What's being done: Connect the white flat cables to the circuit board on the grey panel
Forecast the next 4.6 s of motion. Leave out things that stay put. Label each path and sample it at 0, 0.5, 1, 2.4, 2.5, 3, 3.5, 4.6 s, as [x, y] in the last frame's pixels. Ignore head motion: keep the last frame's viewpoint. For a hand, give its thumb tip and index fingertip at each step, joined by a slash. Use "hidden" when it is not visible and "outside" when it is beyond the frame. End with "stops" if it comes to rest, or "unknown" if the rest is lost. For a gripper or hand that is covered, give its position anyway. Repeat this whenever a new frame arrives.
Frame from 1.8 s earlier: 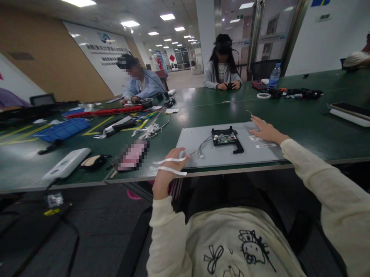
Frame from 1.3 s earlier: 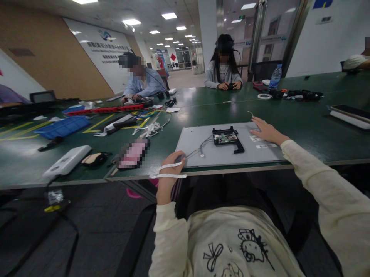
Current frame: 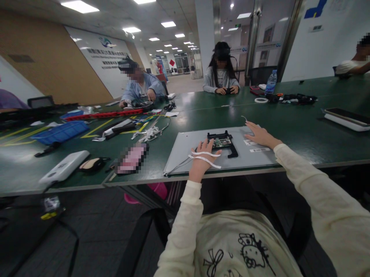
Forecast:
white flat strip: [245, 119] [245, 117] [233, 135] [232, 147] [232, 147] [233, 149] [232, 149] hidden
white flat strip: [206, 153] [207, 154] [207, 153] [216, 151] [216, 151] [219, 150] stops
white flat strip: [205, 159] [206, 160] [206, 161] [217, 158] [217, 158] [222, 158] stops
left hand: [220, 152]/[213, 141] [219, 151]/[216, 140] [216, 150]/[214, 140] [229, 146]/[227, 151] [228, 146]/[227, 151] [229, 149]/[229, 151] [229, 150]/[228, 153] [224, 149]/[226, 149]
right hand: [246, 136]/[244, 123] [247, 134]/[245, 124] [241, 135]/[237, 128] [235, 146]/[231, 144] [236, 145]/[232, 143] [236, 146]/[234, 143] [237, 147]/[235, 143] [234, 153]/[228, 149]

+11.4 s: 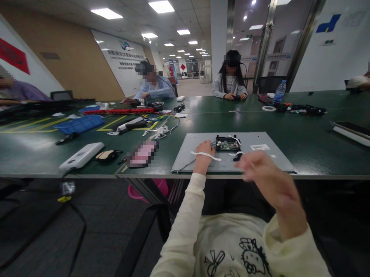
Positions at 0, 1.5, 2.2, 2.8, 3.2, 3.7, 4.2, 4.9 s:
white flat strip: [206, 155] [215, 141] [209, 145] [208, 147] [207, 144] [208, 147] [208, 148] [209, 150]
left hand: [212, 147]/[211, 144] [212, 148]/[213, 145] [204, 156]/[206, 153] [206, 156]/[209, 151] [208, 150]/[211, 145] [210, 150]/[208, 144] [211, 150]/[208, 144] [207, 145]/[208, 144]
right hand: [251, 194]/[236, 184] [233, 146]/[228, 146] [214, 153]/[212, 154] [213, 155]/[212, 156] [214, 154]/[213, 157] [211, 163]/[210, 159] [210, 166]/[209, 156] [211, 166]/[210, 158]

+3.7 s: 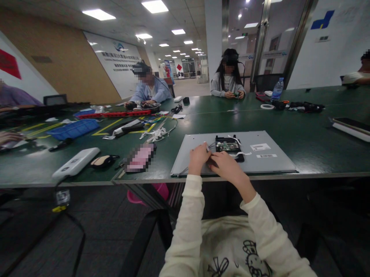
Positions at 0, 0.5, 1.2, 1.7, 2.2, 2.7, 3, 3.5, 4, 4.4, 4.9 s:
left hand: [210, 151]/[207, 146] [211, 151]/[208, 145] [207, 147]/[207, 145] [207, 147]/[207, 144] [206, 147]/[207, 143] [206, 146]/[207, 143] [206, 146]/[207, 144] [206, 146]/[207, 143] [207, 153]/[210, 146] [215, 166]/[220, 164] [215, 168]/[220, 164]
right hand: [211, 165]/[210, 161] [211, 169]/[209, 158] [211, 169]/[210, 160] [212, 169]/[210, 161] [212, 169]/[210, 160] [212, 169]/[210, 161] [213, 170]/[210, 163] [213, 170]/[210, 165] [216, 174]/[212, 169] [218, 181]/[213, 170] [219, 182]/[213, 171]

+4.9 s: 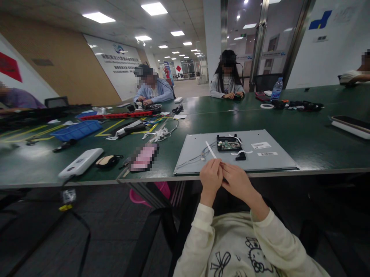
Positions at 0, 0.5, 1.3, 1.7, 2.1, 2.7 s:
grey metal panel: [233, 151] [233, 151] [233, 151] [237, 146] [264, 138] [295, 134]
circuit board in black bracket: [229, 144] [229, 144] [229, 144] [234, 139] [256, 130] [285, 126]
thin grey wire bundle: [197, 157] [197, 157] [197, 157] [203, 148] [228, 128] [260, 120]
white flat strip: [238, 138] [238, 138] [238, 138] [243, 135] [266, 127] [299, 128]
white flat strip: [211, 150] [211, 150] [211, 150] [216, 143] [239, 129] [270, 122]
right hand: [222, 178]/[215, 168] [231, 176]/[222, 166] [243, 171]/[237, 153] [244, 162]/[241, 144] [253, 145]/[260, 133] [270, 134]/[284, 129]

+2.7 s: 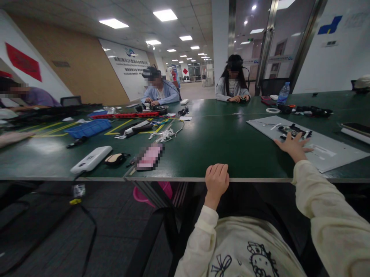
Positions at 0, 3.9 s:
grey metal panel: [302, 139] [311, 139]
white flat strip: [306, 133] [316, 134]
white flat strip: [276, 126] [286, 125]

